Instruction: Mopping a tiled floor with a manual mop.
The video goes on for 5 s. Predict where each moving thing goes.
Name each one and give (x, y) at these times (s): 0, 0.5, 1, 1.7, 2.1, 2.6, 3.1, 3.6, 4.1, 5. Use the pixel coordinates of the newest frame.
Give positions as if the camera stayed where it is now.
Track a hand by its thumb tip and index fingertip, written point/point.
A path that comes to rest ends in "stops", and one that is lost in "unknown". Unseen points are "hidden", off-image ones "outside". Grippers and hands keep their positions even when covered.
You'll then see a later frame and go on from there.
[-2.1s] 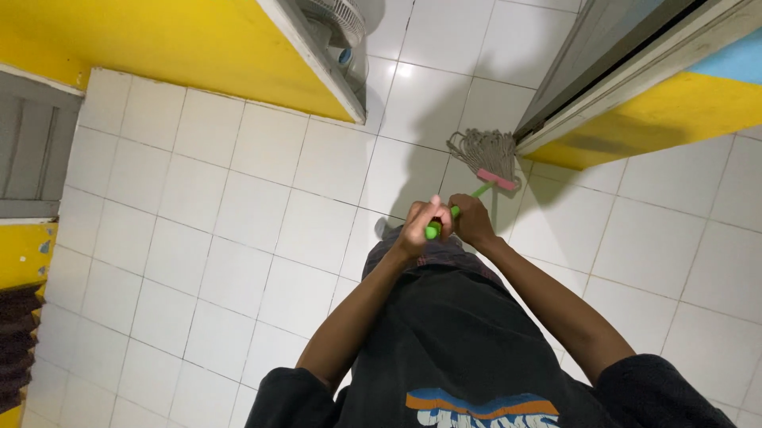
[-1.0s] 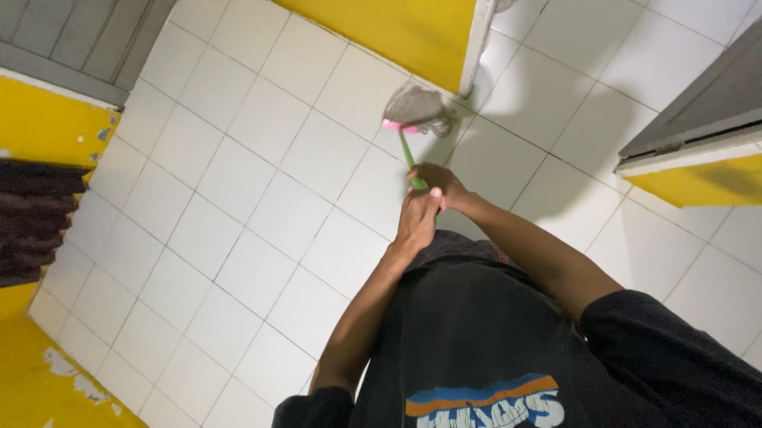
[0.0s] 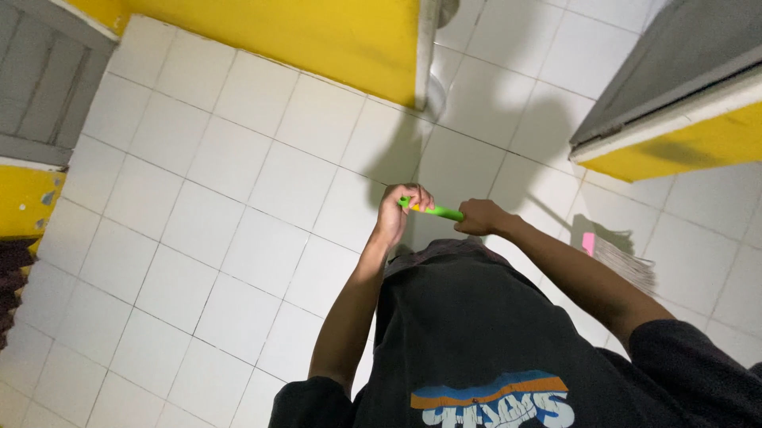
string mop with green handle and pink head: (587, 244) (417, 193) (188, 126) (92, 74) (16, 39) outside outside outside outside outside
left hand: (410, 189)/(409, 207) (316, 208)/(321, 228) (260, 188)/(264, 184) (165, 141)/(171, 145) (89, 108)/(95, 110) (5, 65)/(13, 70) outside outside outside outside
right hand: (456, 227)/(468, 223) (365, 213)/(367, 203) (263, 190)/(256, 185) (178, 143)/(165, 130) (132, 113)/(126, 100) (70, 86)/(71, 73) outside outside outside outside

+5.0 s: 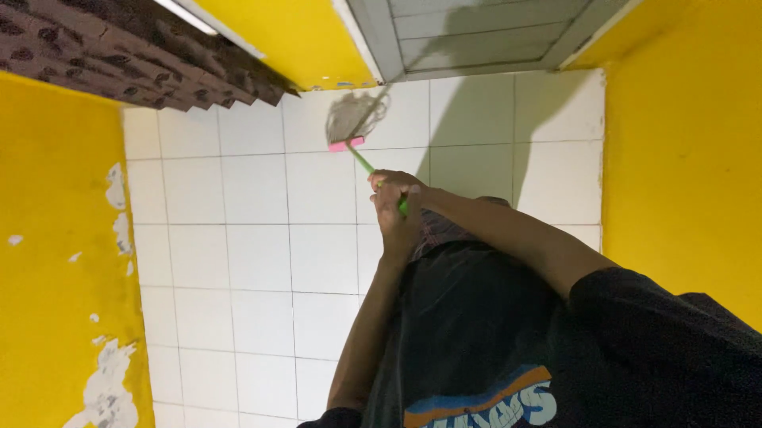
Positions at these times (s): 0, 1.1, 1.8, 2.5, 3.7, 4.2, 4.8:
string mop with green handle and pink head: (349, 145) (650, 195) (562, 263) (314, 332) (644, 423) outside outside
left hand: (414, 190)/(411, 194) (634, 277)/(616, 274) (520, 309)/(505, 321) (389, 391)/(385, 385) outside outside outside
right hand: (371, 200)/(374, 194) (578, 226)/(587, 231) (498, 281)/(501, 272) (352, 355)/(349, 350) (556, 402)/(562, 412) outside outside

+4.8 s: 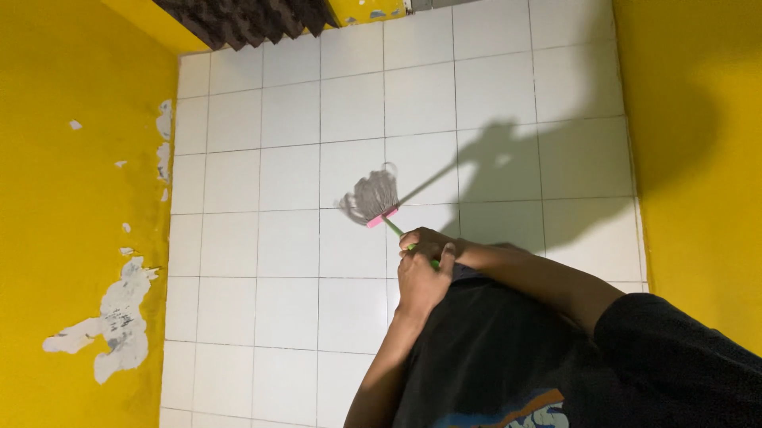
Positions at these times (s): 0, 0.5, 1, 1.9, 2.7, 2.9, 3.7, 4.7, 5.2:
string mop with green handle and pink head: (383, 218) (497, 228) (666, 273) (493, 383) outside outside outside outside outside
left hand: (449, 247)/(443, 252) (550, 279)/(544, 287) (653, 334)/(624, 339) outside outside outside outside outside outside
right hand: (401, 254)/(414, 249) (495, 271)/(507, 264) (601, 290)/(613, 298) (451, 400)/(467, 407) outside outside outside outside outside

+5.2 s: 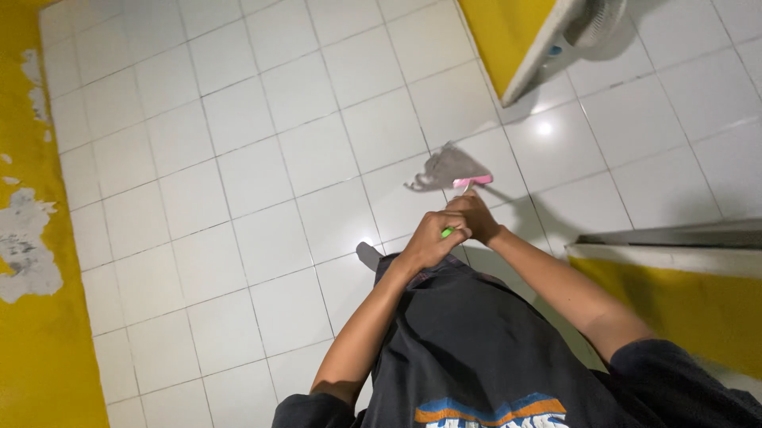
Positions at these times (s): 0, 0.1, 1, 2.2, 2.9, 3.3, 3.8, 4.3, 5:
string mop with green handle and pink head: (472, 182) (494, 180) (384, 305) (477, 353) outside outside outside outside outside
left hand: (464, 231)/(462, 239) (488, 237)/(484, 246) (380, 367)/(375, 384) outside outside outside outside outside outside
right hand: (442, 224)/(454, 226) (466, 220)/(477, 224) (368, 328)/(379, 331) (453, 372)/(469, 378) outside outside outside outside outside

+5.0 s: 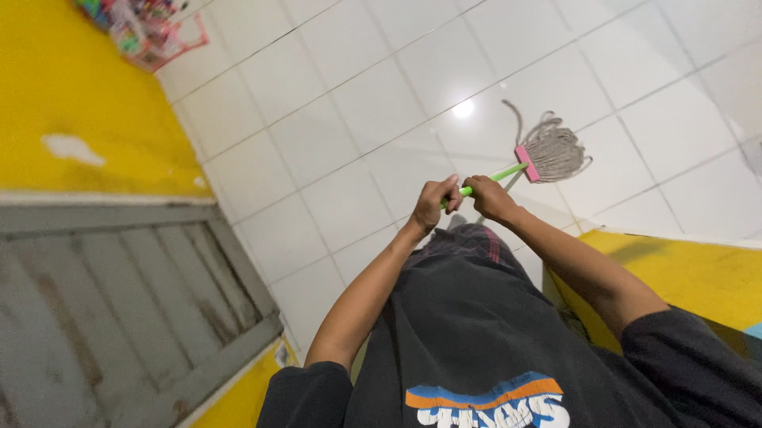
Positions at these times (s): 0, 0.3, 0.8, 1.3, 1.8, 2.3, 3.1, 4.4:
string mop with green handle and pink head: (524, 165) (413, 202) (200, 287) (330, 251) (512, 241) (430, 296) (336, 297) (246, 184)
left hand: (452, 176)/(448, 208) (338, 244)/(344, 275) (313, 318)/(312, 327) (375, 321)/(369, 321) (458, 290)/(452, 303) (360, 348)/(373, 371) (476, 350)/(467, 348) (228, 220)/(237, 222)
right hand: (471, 193)/(466, 193) (381, 240)/(377, 240) (275, 296)/(266, 293) (365, 274)/(355, 266) (472, 272)/(463, 259) (402, 330)/(392, 321) (400, 308)/(388, 303) (278, 218)/(277, 207)

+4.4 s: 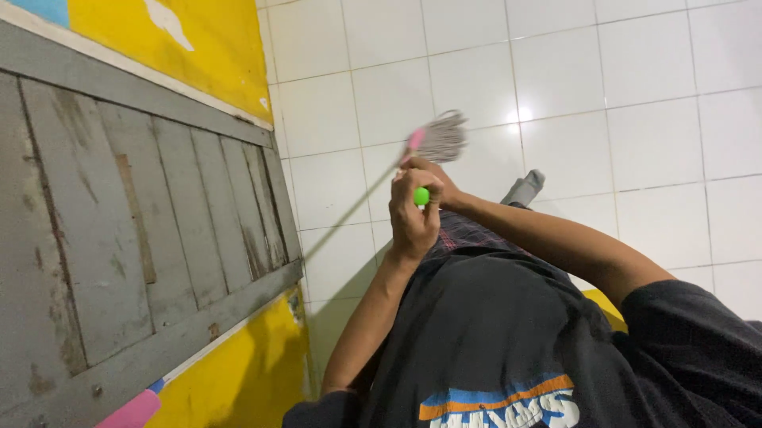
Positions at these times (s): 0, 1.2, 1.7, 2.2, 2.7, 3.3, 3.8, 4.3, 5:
string mop with green handle and pink head: (416, 140) (543, 82) outside outside outside outside outside outside outside
left hand: (438, 182)/(435, 186) (499, 160)/(507, 150) (565, 92)/(566, 87) (679, 14)/(676, 14) outside outside outside outside outside
right hand: (405, 182)/(404, 170) (487, 147)/(493, 145) (545, 98)/(548, 79) (645, 37)/(654, 10) outside outside outside outside outside

